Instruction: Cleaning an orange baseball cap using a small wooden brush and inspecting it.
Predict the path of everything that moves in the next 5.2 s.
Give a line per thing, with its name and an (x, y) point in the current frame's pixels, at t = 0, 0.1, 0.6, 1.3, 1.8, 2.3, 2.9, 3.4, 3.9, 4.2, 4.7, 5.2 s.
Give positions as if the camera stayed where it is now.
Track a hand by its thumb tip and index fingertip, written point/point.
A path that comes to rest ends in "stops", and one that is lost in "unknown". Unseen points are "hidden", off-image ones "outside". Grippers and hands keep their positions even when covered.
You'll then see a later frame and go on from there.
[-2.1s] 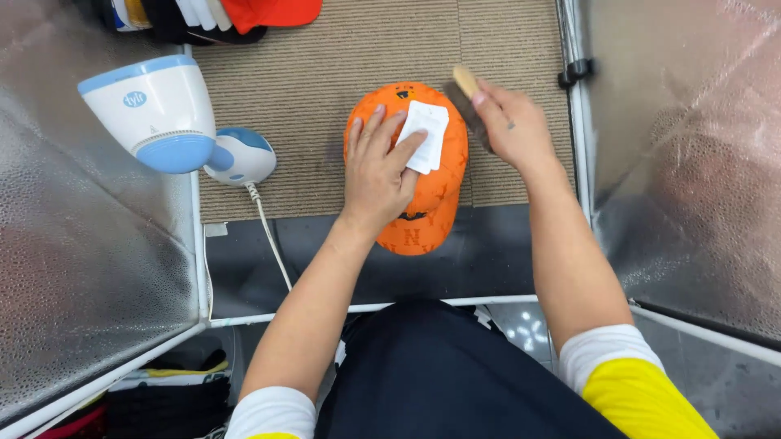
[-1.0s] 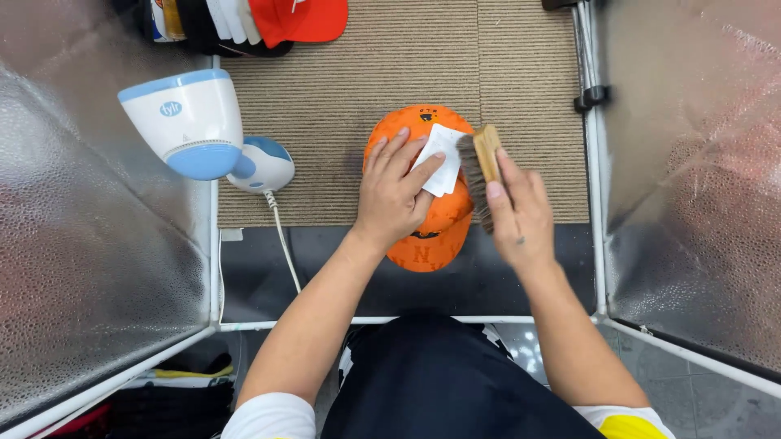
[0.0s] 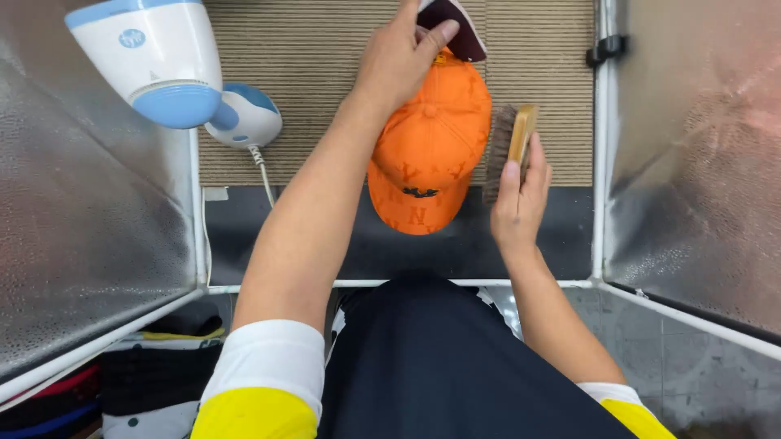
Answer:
orange baseball cap: (427, 141) (427, 141) (427, 141) (427, 141) (427, 141) (430, 144) (426, 147) (508, 20) (515, 14) (517, 13) (521, 18) (459, 141)
small wooden brush: (514, 146) (454, 152) (444, 203) (540, 163) (549, 147) stops
left hand: (454, 24)/outside (454, 25)/(439, 17) (451, 25)/(433, 22) (455, 28)/(431, 13) (384, 112)/(341, 101) (400, 106)/(363, 97) (383, 111)/(367, 118) outside outside outside outside (362, 128)/(393, 119)
right hand: (508, 166)/(528, 135) (468, 183)/(487, 146) (453, 210)/(450, 202) (546, 170)/(547, 161) (523, 137)/(535, 121) (462, 114)/(487, 100) (461, 104)/(472, 101) outside outside outside outside (530, 67)/(517, 54)

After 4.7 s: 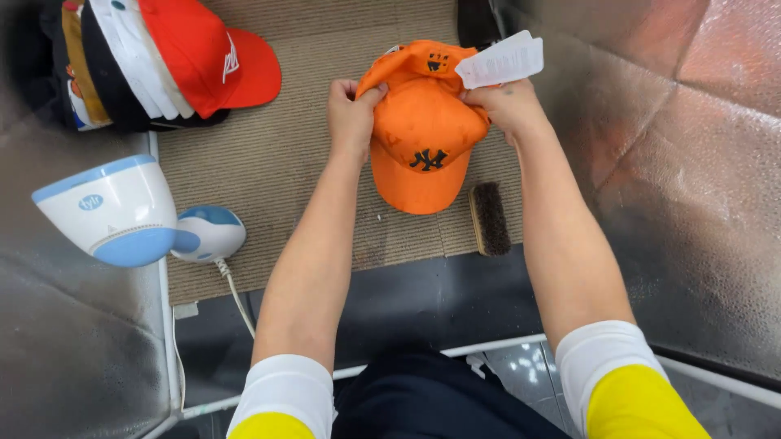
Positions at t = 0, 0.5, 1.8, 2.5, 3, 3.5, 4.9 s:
orange baseball cap: (423, 124) (388, 239) (346, 255) (346, 252) (362, 265) (364, 263) (370, 258)
small wooden brush: (489, 218) (489, 218) (489, 218) (489, 218) (489, 218) (489, 218) (514, 197)
curved white cardboard cap insert: hidden hidden (341, 244) (450, 159) (477, 134) (432, 157) (432, 157)
left hand: (378, 82)/(357, 92) (305, 236)/(336, 218) (312, 290)/(322, 289) (311, 294)/(324, 283) (321, 308)/(335, 293) (322, 303)/(335, 289) (333, 282)/(336, 275)
right hand: (459, 92)/(465, 70) (436, 165)/(425, 155) (357, 211)/(363, 206) (521, 147)/(540, 142) (471, 60)/(476, 65) (485, 73)/(476, 72) (553, 180)/(557, 168)

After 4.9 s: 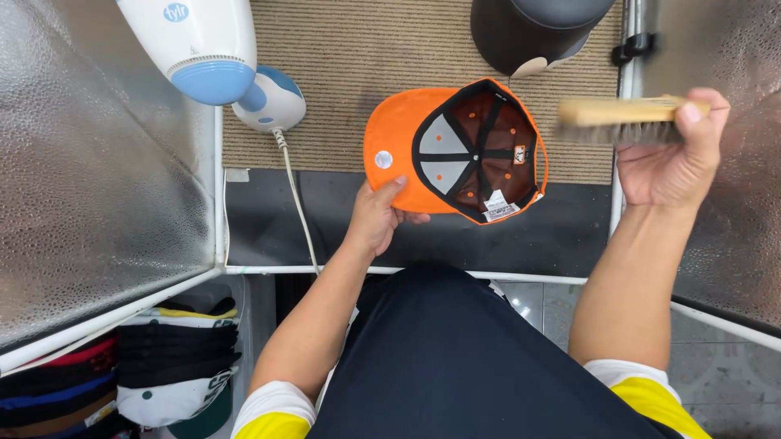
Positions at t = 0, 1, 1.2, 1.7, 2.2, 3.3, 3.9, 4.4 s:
orange baseball cap: (454, 152) (456, 161) (460, 158) (454, 159) (469, 168) (464, 161) (471, 163) (465, 169)
small wooden brush: (628, 119) (411, 154) (416, 152) (464, 72) (408, 155) (426, 134) (395, 146) (458, 77)
left hand: (404, 173)/(405, 169) (417, 189)/(411, 174) (419, 192)/(414, 177) (420, 194)/(411, 175) (424, 203)/(420, 184) (425, 200)/(420, 185) (430, 207)/(428, 192) (430, 206)/(427, 189)
right hand: (681, 109)/(689, 96) (421, 174)/(422, 126) (417, 180)/(429, 129) (439, 122)/(474, 89) (417, 167)/(440, 134) (430, 167)/(438, 126) (409, 173)/(412, 134) (436, 124)/(461, 82)

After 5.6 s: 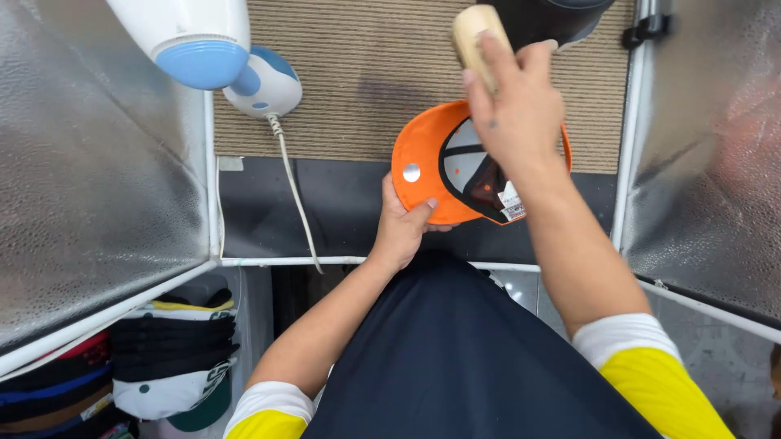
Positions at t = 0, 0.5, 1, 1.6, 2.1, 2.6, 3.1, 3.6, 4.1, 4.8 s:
orange baseball cap: (473, 162) (479, 150) (483, 147) (477, 142) (475, 155) (482, 157) (475, 146) (477, 158) (477, 155) (409, 108)
small wooden brush: (483, 49) (448, 95) (415, 131) (409, 149) (482, 56) (412, 121) (395, 165) (468, 54) (449, 98) (523, 100)
left hand: (434, 199)/(412, 167) (431, 194)/(409, 168) (434, 193)/(425, 166) (430, 193)/(415, 170) (428, 198)/(410, 173) (429, 196)/(413, 172) (427, 197)/(414, 172) (430, 197)/(409, 176) (418, 185)/(409, 161) (400, 174)/(396, 163)
right hand: (453, 97)/(459, 58) (459, 123)/(462, 87) (433, 160)/(427, 133) (430, 167)/(421, 145) (457, 110)/(458, 83) (429, 141)/(422, 116) (418, 168)/(411, 144) (441, 107)/(445, 70) (446, 138)/(447, 106) (520, 128)/(533, 92)

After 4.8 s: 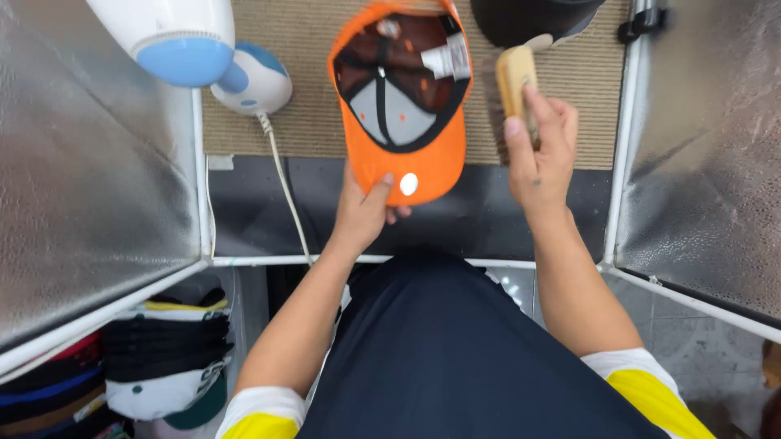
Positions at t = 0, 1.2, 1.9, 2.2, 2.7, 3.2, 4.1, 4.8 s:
orange baseball cap: (400, 104) (417, 103) (424, 101) (418, 102) (423, 107) (423, 108) (417, 108) (423, 104)
small wooden brush: (516, 95) (513, 121) (446, 178) (439, 194) (498, 152) (515, 121) (514, 138) (483, 168)
left hand: (392, 172)/(388, 160) (403, 161)/(409, 162) (410, 162)/(413, 163) (405, 163)/(408, 162) (407, 164)/(409, 163) (410, 167)/(414, 168) (405, 166)/(407, 165) (408, 162)/(411, 156)
right hand: (513, 124)/(526, 87) (488, 153)/(502, 126) (454, 194)/(467, 161) (453, 205)/(461, 174) (475, 187)/(493, 158) (489, 156)/(506, 124) (486, 175)/(504, 148) (471, 206)/(480, 181)

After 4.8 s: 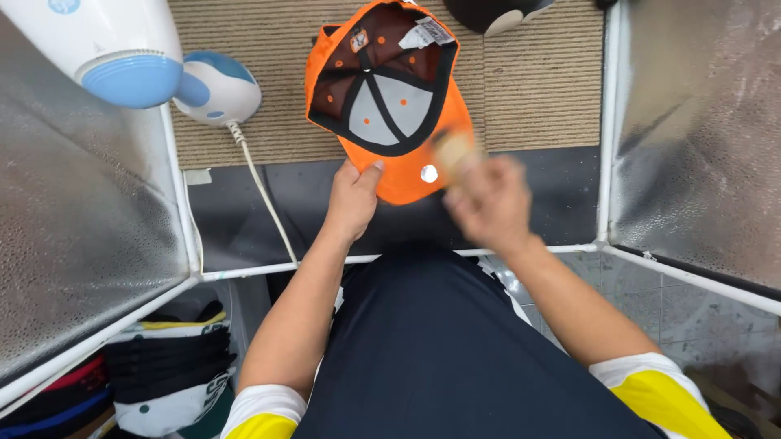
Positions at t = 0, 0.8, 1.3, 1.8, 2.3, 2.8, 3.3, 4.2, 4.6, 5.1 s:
orange baseball cap: (389, 100) (413, 109) (410, 114) (418, 119) (408, 113) (407, 120) (413, 112) (422, 131) (429, 130) (411, 122)
small wooden brush: (458, 160) (384, 123) (403, 124) (409, 120) (382, 153) (432, 123) (407, 138) (402, 134) (447, 101) (402, 158)
left hand: (380, 161)/(385, 154) (393, 184)/(396, 166) (388, 185)/(391, 175) (390, 189)/(394, 180) (380, 184)/(383, 175) (380, 181)/(382, 174) (374, 182)/(374, 179) (375, 193)/(378, 192) (377, 190)/(380, 188) (370, 184)/(370, 180)
right hand: (450, 200)/(456, 174) (393, 133)/(390, 109) (405, 156)/(400, 139) (409, 146)/(411, 137) (402, 173)/(401, 158) (426, 161)/(428, 147) (417, 153)/(422, 137) (414, 152)/(416, 135) (440, 143)/(445, 122) (415, 168)/(420, 155)

